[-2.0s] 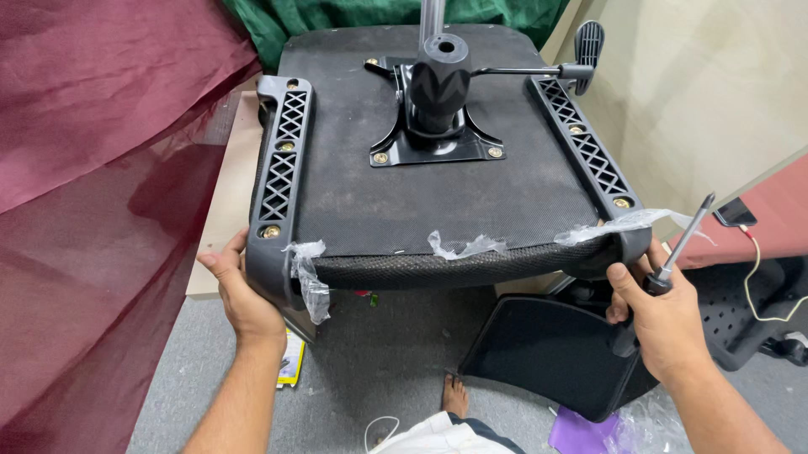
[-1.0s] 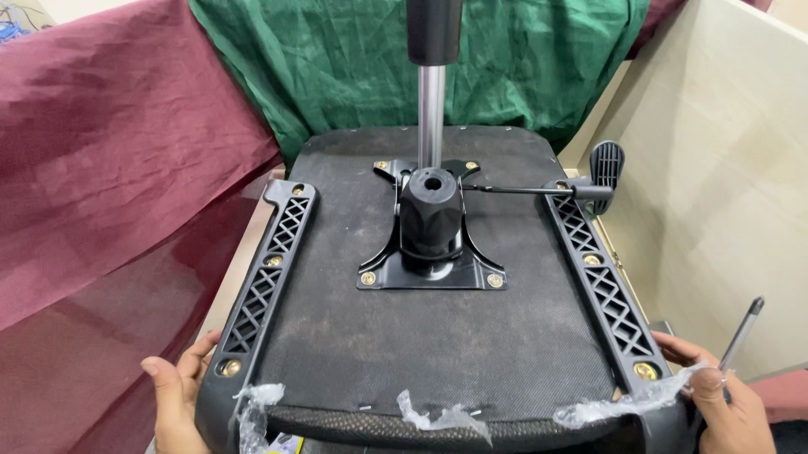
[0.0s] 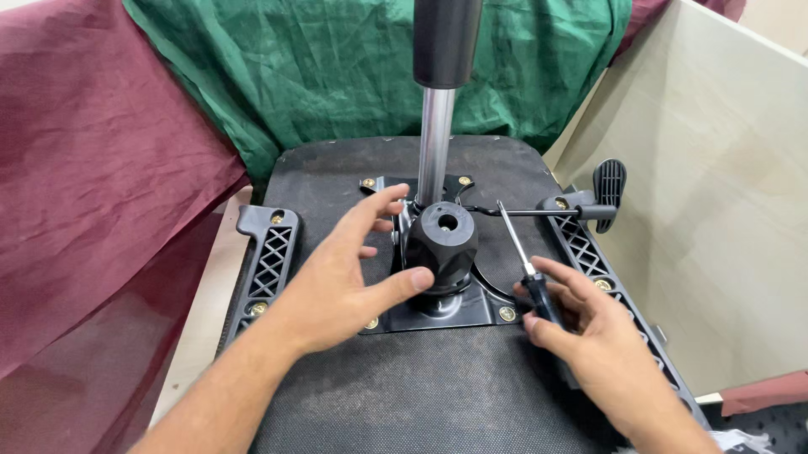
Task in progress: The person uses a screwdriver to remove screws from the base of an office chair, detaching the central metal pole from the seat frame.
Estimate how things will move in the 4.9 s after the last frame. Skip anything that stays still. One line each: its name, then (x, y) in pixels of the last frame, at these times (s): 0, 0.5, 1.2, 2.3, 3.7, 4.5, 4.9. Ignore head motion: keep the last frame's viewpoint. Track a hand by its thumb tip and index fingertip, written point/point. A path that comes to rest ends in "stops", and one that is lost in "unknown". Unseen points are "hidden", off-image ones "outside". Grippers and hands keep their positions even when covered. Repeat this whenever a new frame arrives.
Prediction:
black-handled screwdriver: (537, 288) (524, 282) (600, 176) (599, 153) (616, 166) (594, 171) (583, 154)
left hand: (424, 277)/(402, 194) (475, 272)/(446, 187) (455, 276)/(436, 273) (519, 273)/(511, 268) (516, 270)/(505, 269) (517, 269)/(507, 263) (519, 269)/(509, 263)
right hand: (528, 323)/(536, 271) (524, 322)/(522, 269) (594, 173)/(617, 142) (594, 136)/(612, 118) (618, 151)/(640, 125) (581, 163)/(612, 131) (583, 148)/(641, 78)

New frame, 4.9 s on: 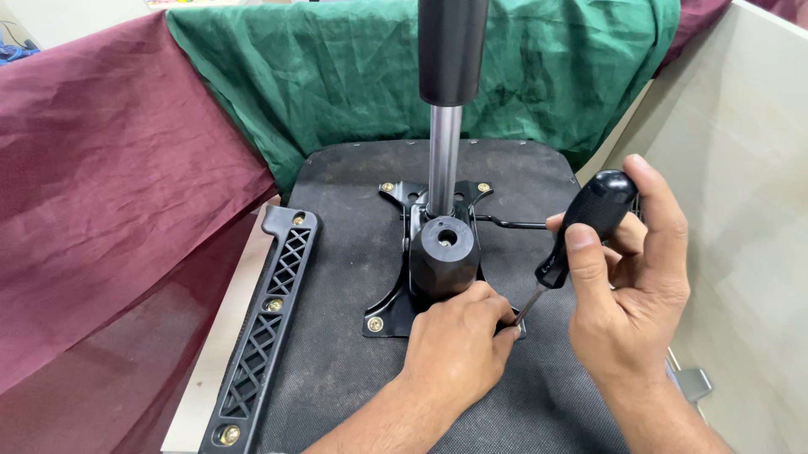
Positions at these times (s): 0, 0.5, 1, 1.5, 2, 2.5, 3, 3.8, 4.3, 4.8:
black-handled screwdriver: (576, 235) (571, 229) (575, 225) (582, 224) (587, 224) (586, 227) (588, 220) (576, 222) (560, 211) (554, 205)
right hand: (576, 229)/(634, 164) (555, 225)/(623, 163) (559, 223)/(625, 153) (564, 225)/(632, 158) (568, 222)/(638, 157) (571, 225)/(640, 158) (570, 225)/(636, 156) (556, 232)/(621, 153) (547, 204)/(588, 145) (572, 176)/(575, 154)

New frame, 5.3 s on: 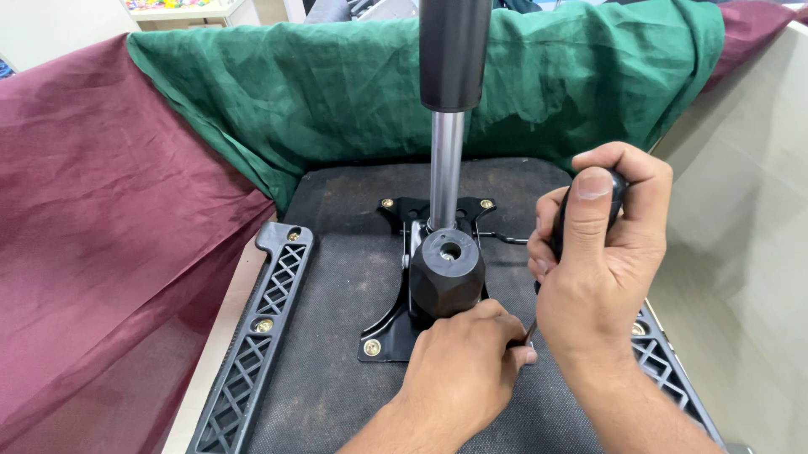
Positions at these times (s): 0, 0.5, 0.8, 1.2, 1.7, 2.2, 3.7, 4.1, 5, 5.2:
black-handled screwdriver: (568, 224) (539, 244) (561, 238) (570, 244) (591, 234) (564, 241) (552, 235) (545, 235) (532, 233) (550, 230)
right hand: (586, 174)/(581, 173) (570, 184)/(530, 199) (600, 158)/(556, 206) (603, 168)/(552, 223) (645, 143)/(586, 190) (610, 156)/(554, 196) (567, 188)/(566, 182) (587, 196)/(559, 181) (565, 189)/(554, 177) (604, 186)/(549, 165)

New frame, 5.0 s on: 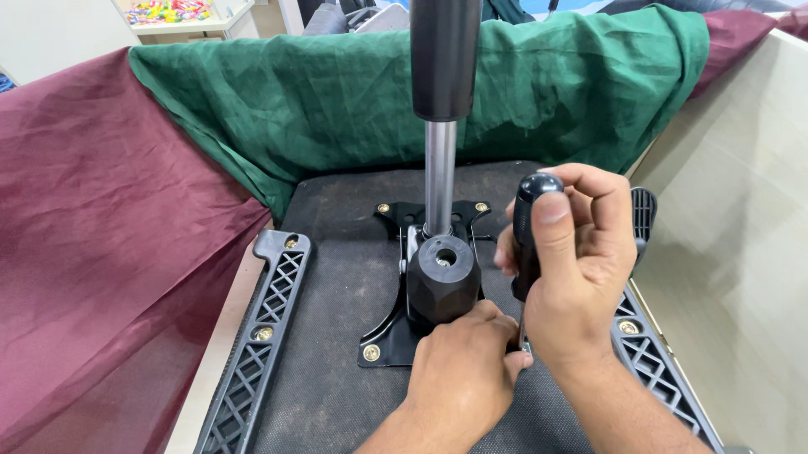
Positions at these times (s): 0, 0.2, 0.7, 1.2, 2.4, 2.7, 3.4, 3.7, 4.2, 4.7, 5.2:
black-handled screwdriver: (526, 240) (544, 236) (538, 215) (547, 216) (526, 244) (539, 239) (513, 234) (537, 237) (544, 240) (523, 244) (524, 246)
right hand: (556, 198)/(546, 185) (594, 195)/(541, 174) (519, 204)/(547, 175) (523, 205)/(555, 170) (555, 210)/(544, 194) (555, 206)/(565, 176) (539, 188)/(508, 162) (555, 187)/(549, 159) (598, 166)/(555, 180) (547, 184)/(498, 177) (563, 180)/(546, 168)

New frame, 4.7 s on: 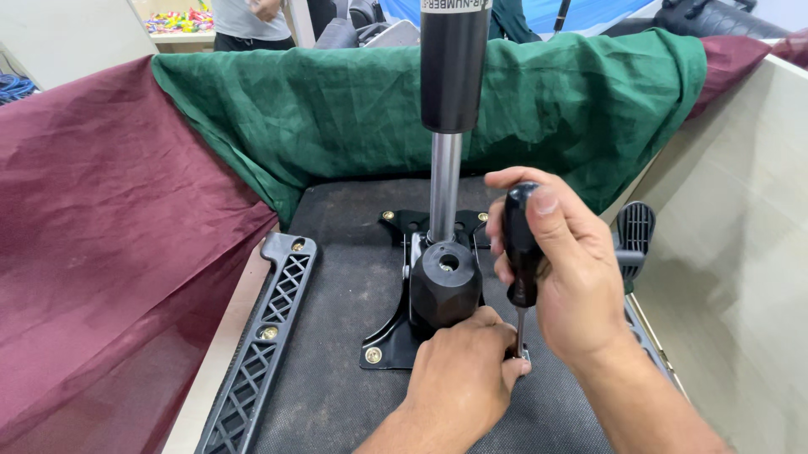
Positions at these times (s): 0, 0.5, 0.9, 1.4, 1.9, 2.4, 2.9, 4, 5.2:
black-handled screwdriver: (521, 250) (522, 251) (525, 254) (539, 253) (531, 250) (530, 249) (525, 231) (521, 248) (521, 249)
right hand: (544, 193)/(499, 186) (559, 189)/(544, 178) (547, 211)/(547, 196) (591, 194)/(533, 192) (535, 206)/(556, 177) (567, 193)/(522, 187) (520, 205)/(537, 181) (552, 206)/(513, 183) (545, 203)/(533, 187)

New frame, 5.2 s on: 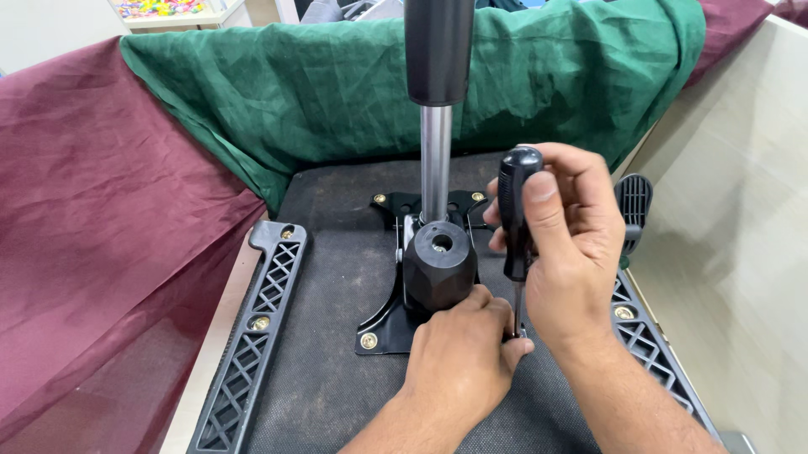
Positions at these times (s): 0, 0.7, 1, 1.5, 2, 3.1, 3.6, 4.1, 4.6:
black-handled screwdriver: (515, 221) (545, 221) (534, 223) (532, 223) (527, 225) (520, 223) (524, 210) (535, 220) (612, 199)
right hand: (539, 171)/(526, 156) (606, 172)/(553, 156) (586, 171)/(540, 152) (578, 171)/(534, 153) (529, 185)/(540, 147) (550, 175)/(521, 155) (506, 209)/(540, 166) (582, 181)/(539, 155) (600, 160)/(619, 131)

